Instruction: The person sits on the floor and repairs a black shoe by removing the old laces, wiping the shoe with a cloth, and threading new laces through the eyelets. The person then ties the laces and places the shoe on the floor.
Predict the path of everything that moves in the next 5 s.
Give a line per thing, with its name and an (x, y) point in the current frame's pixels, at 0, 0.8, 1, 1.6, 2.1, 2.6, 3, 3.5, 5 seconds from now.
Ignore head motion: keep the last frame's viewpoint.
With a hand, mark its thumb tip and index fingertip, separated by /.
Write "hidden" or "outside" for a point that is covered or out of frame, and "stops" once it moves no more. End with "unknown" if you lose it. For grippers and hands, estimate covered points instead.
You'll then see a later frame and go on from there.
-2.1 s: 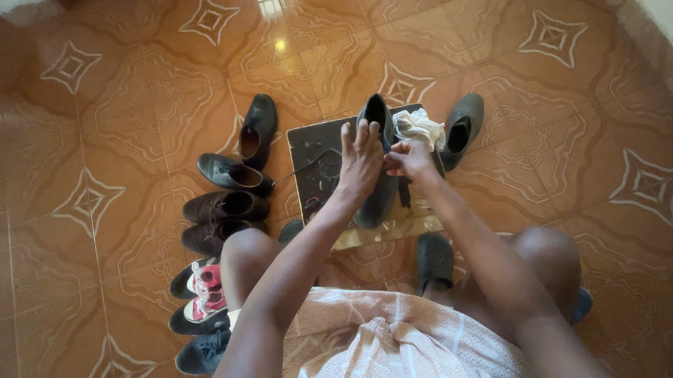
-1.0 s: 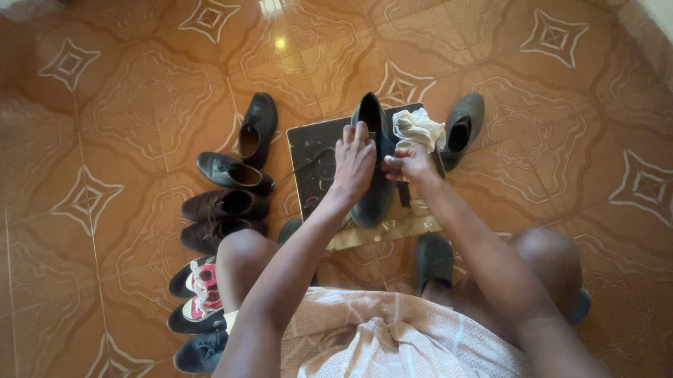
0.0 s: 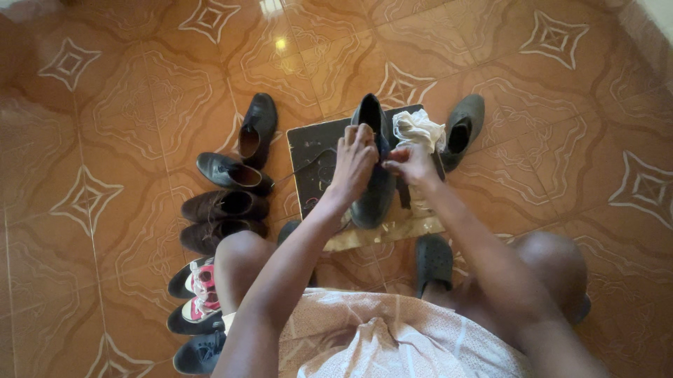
black shoelace: (328, 151) (376, 160) (373, 162) (373, 159) (369, 158) stops
left hand: (370, 154)/(371, 141) (367, 147)/(367, 146) (365, 151)/(365, 150) (359, 152)/(351, 134) (347, 166)/(345, 152) (338, 162)/(348, 159) (351, 162)/(352, 161) (356, 162)/(353, 163) (365, 172)/(356, 146)
right hand: (385, 164)/(386, 159) (399, 164)/(403, 148) (379, 167)/(381, 162) (443, 154)/(452, 147) (395, 151)/(395, 149) (431, 155)/(429, 151) (388, 171)/(390, 159) (383, 166)/(390, 152) (374, 165)/(379, 163)

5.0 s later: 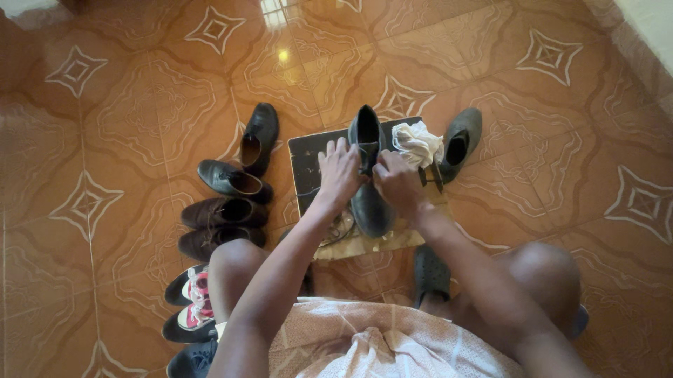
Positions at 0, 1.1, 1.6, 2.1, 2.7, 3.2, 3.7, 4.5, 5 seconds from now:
black shoelace: (367, 168) (372, 165) (373, 167) (371, 167) (376, 159) (366, 149) (369, 162) (374, 164) (377, 165)
left hand: (366, 180)/(357, 154) (347, 165)/(358, 161) (349, 168)/(354, 166) (345, 159)/(344, 165) (384, 157)/(387, 140) (341, 123)/(344, 130) (347, 138)/(351, 147) (383, 198)/(381, 201) (373, 181)/(369, 184)
right hand: (375, 173)/(379, 172) (396, 166)/(394, 160) (401, 164)/(398, 162) (412, 156)/(411, 153) (387, 149)/(383, 143) (426, 159)/(420, 153) (503, 97)/(499, 92) (426, 124)/(408, 123) (433, 123)/(432, 116)

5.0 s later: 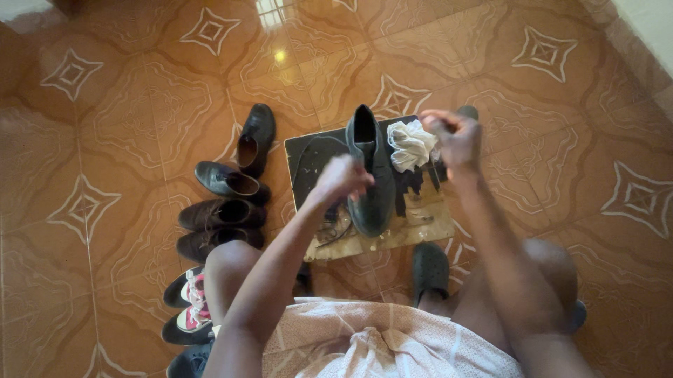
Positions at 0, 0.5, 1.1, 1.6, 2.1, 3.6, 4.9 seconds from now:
black shoelace: (372, 163) (365, 160) (362, 163) (362, 164) (360, 163) (303, 150) (345, 141)
left hand: (369, 179)/(365, 182) (363, 164)/(352, 162) (355, 165)/(354, 162) (356, 163)/(354, 161) (358, 164)/(355, 165) (257, 94)/(249, 89) (320, 105)/(335, 105)
right hand: (427, 120)/(426, 114) (373, 158)/(374, 156) (367, 160)/(369, 158) (367, 162)/(370, 160) (364, 160)/(365, 152) (361, 171)/(365, 163) (359, 171)/(356, 149)

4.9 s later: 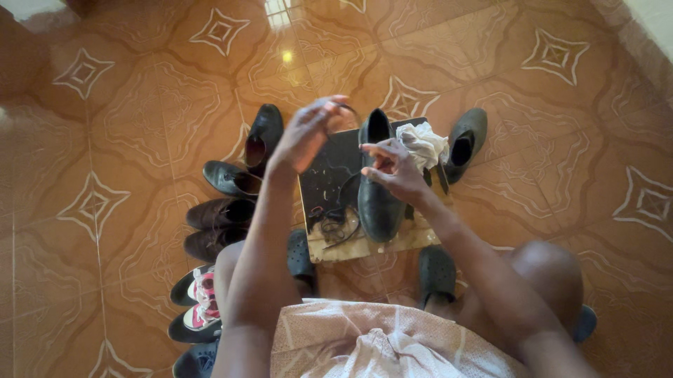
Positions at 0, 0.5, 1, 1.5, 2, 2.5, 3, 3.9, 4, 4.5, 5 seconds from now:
black shoelace: (353, 142) (381, 156) (365, 141) (363, 160) (382, 158) (383, 160) (384, 161) (383, 163) (384, 163) (401, 158) (380, 167)
left hand: (329, 105)/(344, 105) (385, 164)/(386, 140) (347, 116)/(354, 118) (363, 130)/(373, 123) (381, 161)/(380, 159) (374, 163)/(377, 156) (381, 162)/(379, 156) (379, 164)/(376, 154) (382, 165)/(379, 159) (380, 170)/(377, 160) (369, 160)/(370, 159)
right hand: (366, 172)/(364, 149) (390, 143)/(385, 135) (376, 159)/(372, 154) (382, 164)/(392, 155) (391, 164)/(389, 156) (391, 163)/(390, 155) (393, 161)/(391, 156) (387, 163)/(385, 164) (391, 165)/(388, 165) (420, 155)/(421, 150) (388, 171)/(390, 164)

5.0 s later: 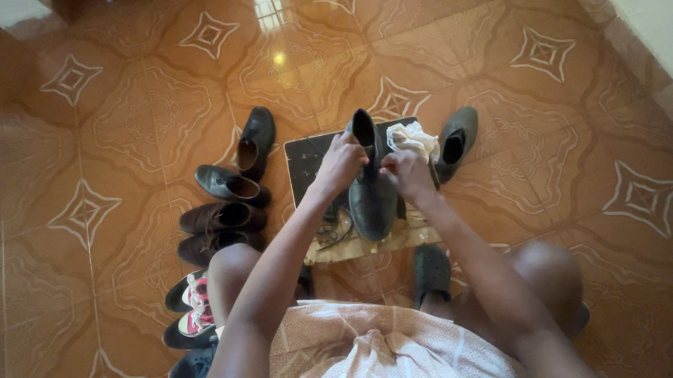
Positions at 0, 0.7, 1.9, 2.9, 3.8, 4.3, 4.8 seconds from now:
black shoelace: (375, 168) (368, 167) (386, 146) (376, 159) (361, 161) (361, 161) (355, 161)
left hand: (364, 161)/(365, 160) (357, 171)/(351, 161) (377, 158)/(379, 128) (367, 148)/(351, 146) (355, 161)/(353, 158) (358, 160)/(355, 160) (353, 157)/(349, 156)
right hand: (383, 172)/(385, 165) (385, 170)/(388, 151) (427, 135)/(421, 127) (398, 144)/(392, 135) (369, 166)/(369, 162) (369, 165)/(368, 163) (360, 177)/(360, 157)

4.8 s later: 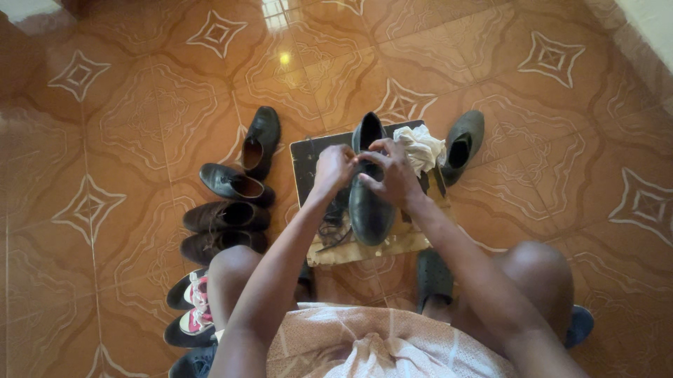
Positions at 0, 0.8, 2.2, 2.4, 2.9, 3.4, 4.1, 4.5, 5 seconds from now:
black shoelace: (356, 161) (320, 153) (321, 163) (327, 162) (360, 128) (370, 157) (365, 154) (364, 154) (375, 155)
left hand: (355, 157)/(351, 156) (239, 102)/(242, 105) (285, 92)/(297, 104) (317, 111)/(320, 98) (343, 122)/(346, 117) (361, 152)/(372, 148) (339, 146)/(349, 149) (356, 150)/(356, 140) (374, 157)/(372, 151)
right hand: (361, 178)/(362, 157) (364, 177)/(365, 158) (377, 165)/(379, 158) (381, 165)/(379, 155) (373, 175)/(375, 166) (377, 164)/(374, 148) (386, 151)/(379, 144) (375, 167)/(371, 159) (381, 156)/(385, 147)

